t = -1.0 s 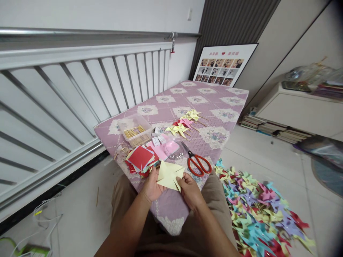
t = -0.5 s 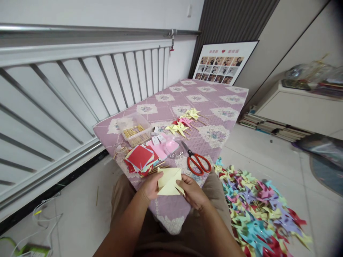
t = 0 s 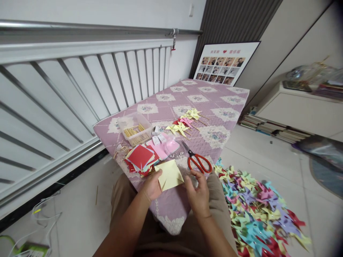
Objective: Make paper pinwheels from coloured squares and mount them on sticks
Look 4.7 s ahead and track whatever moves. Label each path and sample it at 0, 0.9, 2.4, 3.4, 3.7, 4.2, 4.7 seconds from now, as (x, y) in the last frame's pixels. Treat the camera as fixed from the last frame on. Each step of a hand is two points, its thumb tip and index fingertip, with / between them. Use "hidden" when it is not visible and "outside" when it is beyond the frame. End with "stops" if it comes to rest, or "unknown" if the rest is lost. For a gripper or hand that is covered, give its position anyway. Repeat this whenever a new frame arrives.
left hand: (163, 170)/(169, 168) (162, 168)/(167, 167) (163, 170)/(169, 167) (166, 171)/(168, 167) (168, 172)/(169, 169) (171, 176)/(172, 170) (175, 180)/(174, 172)

